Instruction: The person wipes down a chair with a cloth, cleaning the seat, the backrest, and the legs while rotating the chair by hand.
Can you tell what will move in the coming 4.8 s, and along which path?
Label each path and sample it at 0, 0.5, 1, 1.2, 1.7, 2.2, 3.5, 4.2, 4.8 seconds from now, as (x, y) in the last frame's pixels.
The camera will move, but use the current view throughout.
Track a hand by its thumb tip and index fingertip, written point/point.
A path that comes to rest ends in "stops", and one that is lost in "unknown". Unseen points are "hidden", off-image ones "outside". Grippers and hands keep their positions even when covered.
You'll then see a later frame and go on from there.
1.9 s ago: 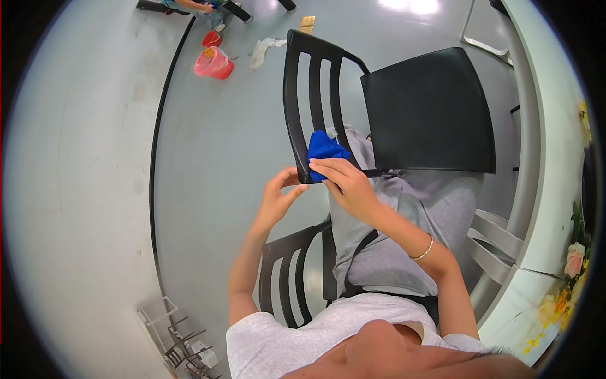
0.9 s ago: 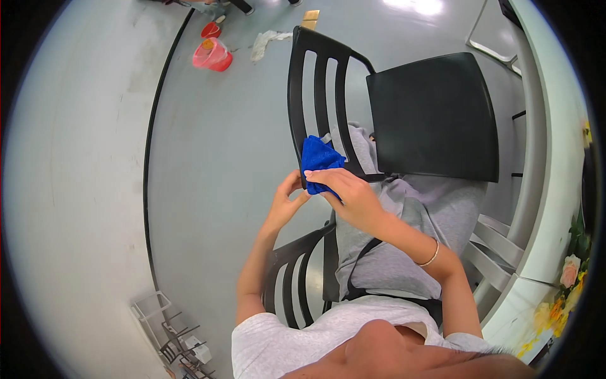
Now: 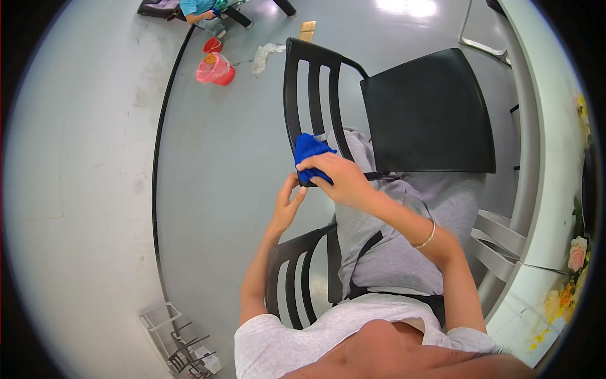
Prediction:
blue cleaning cloth: (312, 155) (320, 162) (343, 166) (349, 165) (324, 165) (357, 165) (357, 191) (341, 192) (305, 193)
left hand: (305, 187)/(304, 175) (298, 182)/(305, 175) (296, 172)/(301, 173) (298, 172)/(303, 167) (298, 172)/(305, 167) (286, 148)/(292, 153) (308, 138)/(310, 134) (310, 136)/(314, 133) (300, 140)/(305, 141)
right hand: (314, 180)/(305, 169) (322, 190)/(315, 187) (345, 192)/(342, 189) (346, 192)/(343, 187) (322, 195)/(320, 189) (357, 192)/(352, 187) (375, 184)/(368, 182) (357, 187)/(349, 182) (323, 187)/(314, 181)

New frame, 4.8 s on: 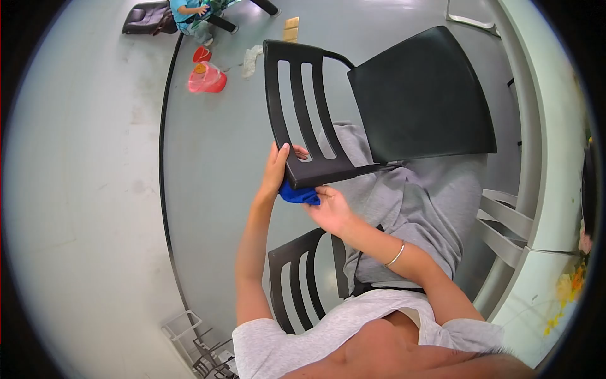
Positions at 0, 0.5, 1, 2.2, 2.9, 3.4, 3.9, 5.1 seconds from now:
blue cleaning cloth: (298, 194) (335, 193) (333, 162) (312, 157) (275, 102) (308, 159) (280, 112) (300, 86)
black slat-back chair: (373, 109) (371, 109) (368, 111) (357, 106) (350, 105) (357, 108) (358, 106) (363, 103)
left hand: (286, 143)/(292, 143) (288, 141)/(295, 142) (276, 147)/(287, 153) (314, 221)/(296, 189) (318, 219)/(323, 200) (316, 222)/(318, 197) (315, 220)/(318, 196) (321, 215)/(321, 187)
right hand: (316, 186)/(306, 181) (349, 188)/(340, 184) (344, 186)/(336, 165) (323, 183)/(310, 163) (284, 127)/(269, 113) (326, 187)/(305, 172) (285, 132)/(269, 121) (306, 109)/(293, 96)

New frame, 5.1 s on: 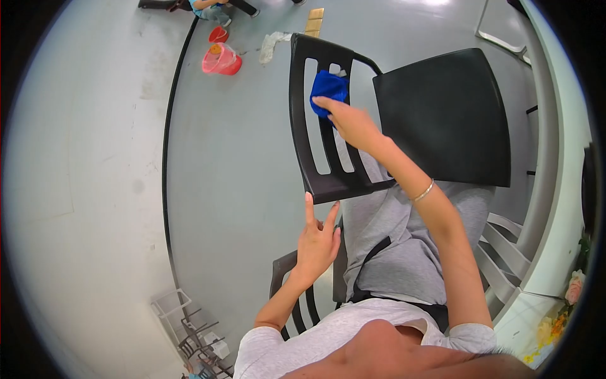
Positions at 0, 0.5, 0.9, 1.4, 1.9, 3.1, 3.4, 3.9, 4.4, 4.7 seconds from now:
blue cleaning cloth: (329, 91) (357, 173) (337, 102) (353, 167) (344, 128) (358, 108) (354, 90) (370, 159) (349, 106) (349, 77)
right hand: (332, 116)/(319, 100) (371, 201)/(354, 183) (335, 125)/(325, 110) (362, 194)/(348, 177) (350, 152)/(336, 137) (359, 129)/(351, 111) (355, 112)/(345, 96) (377, 189)/(361, 166) (353, 132)/(339, 112) (353, 99)/(338, 81)

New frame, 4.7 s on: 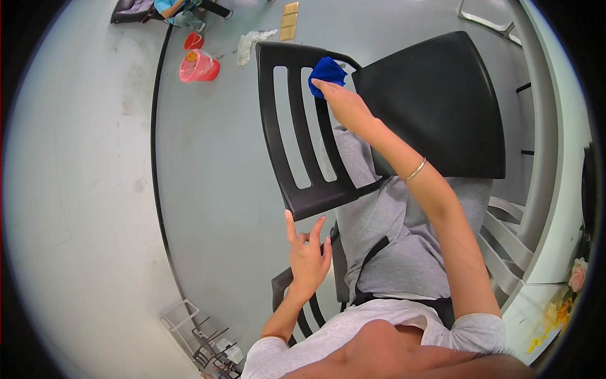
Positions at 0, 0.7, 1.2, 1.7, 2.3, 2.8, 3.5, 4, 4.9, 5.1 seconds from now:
blue cleaning cloth: (327, 75) (355, 163) (335, 76) (342, 131) (352, 155) (330, 69) (353, 173) (316, 88) (334, 157) (327, 130)
left hand: (322, 239)/(321, 218) (325, 239)/(326, 218) (331, 241)/(331, 221) (329, 241)/(331, 220) (328, 240)/(330, 220) (332, 242)/(334, 221) (330, 242)/(335, 221) (335, 243)/(338, 222) stops
right hand: (334, 98)/(315, 80) (364, 186)/(349, 168) (333, 103)/(326, 77) (352, 154)/(340, 133) (363, 176)/(345, 161) (332, 85)/(323, 67) (368, 199)/(348, 183) (319, 112)/(299, 95) (341, 181)/(325, 167) (327, 153)/(318, 140)

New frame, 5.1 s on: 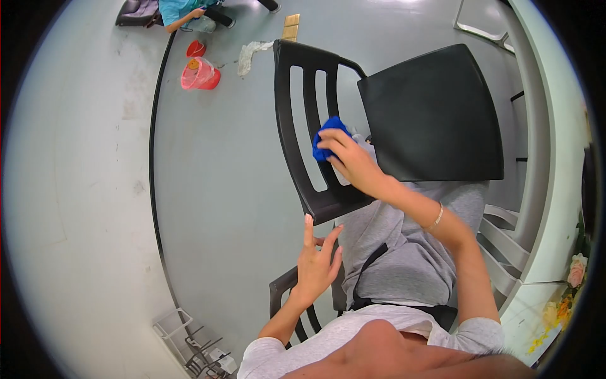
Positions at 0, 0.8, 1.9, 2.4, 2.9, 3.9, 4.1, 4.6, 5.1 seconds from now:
blue cleaning cloth: (330, 137) (329, 160) (286, 73) (299, 145) (293, 90) (299, 37) (325, 53) (289, 45) (340, 63)
black slat-back chair: (381, 125) (383, 127) (380, 123) (369, 128) (377, 124) (369, 123) (364, 123) (367, 121) (371, 121)
left hand: (337, 248)/(340, 227) (335, 244)/(336, 223) (324, 199)/(296, 171) (323, 200)/(295, 173) (335, 202)/(300, 168) (333, 205)/(298, 169) (319, 207)/(288, 173) stops
right hand: (330, 160)/(322, 147) (329, 168)/(324, 152) (291, 80)/(282, 68) (308, 157)/(292, 150) (303, 97)/(286, 93) (306, 52)/(296, 43) (331, 68)/(321, 59) (290, 62)/(279, 51) (337, 70)/(334, 58)

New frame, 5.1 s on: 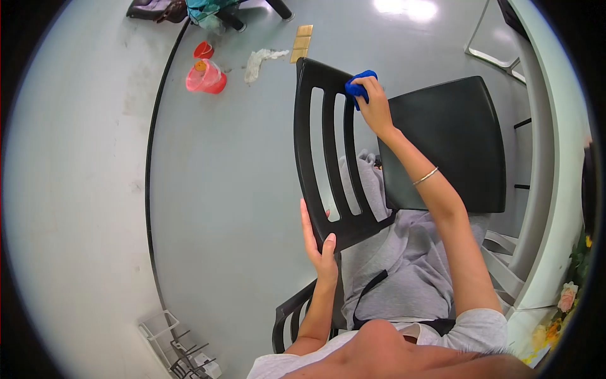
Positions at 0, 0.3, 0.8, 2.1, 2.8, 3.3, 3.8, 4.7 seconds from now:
blue cleaning cloth: (361, 86) (299, 45) (324, 51) (358, 82) (342, 70) (367, 153) (383, 233) (403, 227)
black slat-back chair: (392, 154) (398, 156) (387, 151) (399, 151) (408, 158) (418, 174) (436, 186) (438, 187)
left hand: (332, 238)/(303, 201) (349, 239)/(316, 200) (349, 239)/(316, 201) (336, 239)/(306, 202) (336, 239)/(305, 201) (345, 235)/(319, 200) (358, 232)/(354, 198) (354, 224)/(361, 210)
right hand: (357, 93)/(356, 80) (295, 47)/(294, 37) (328, 41)/(331, 41) (362, 83)/(362, 74) (347, 89)/(341, 67) (373, 178)/(368, 167) (380, 260)/(382, 252) (398, 250)/(402, 242)

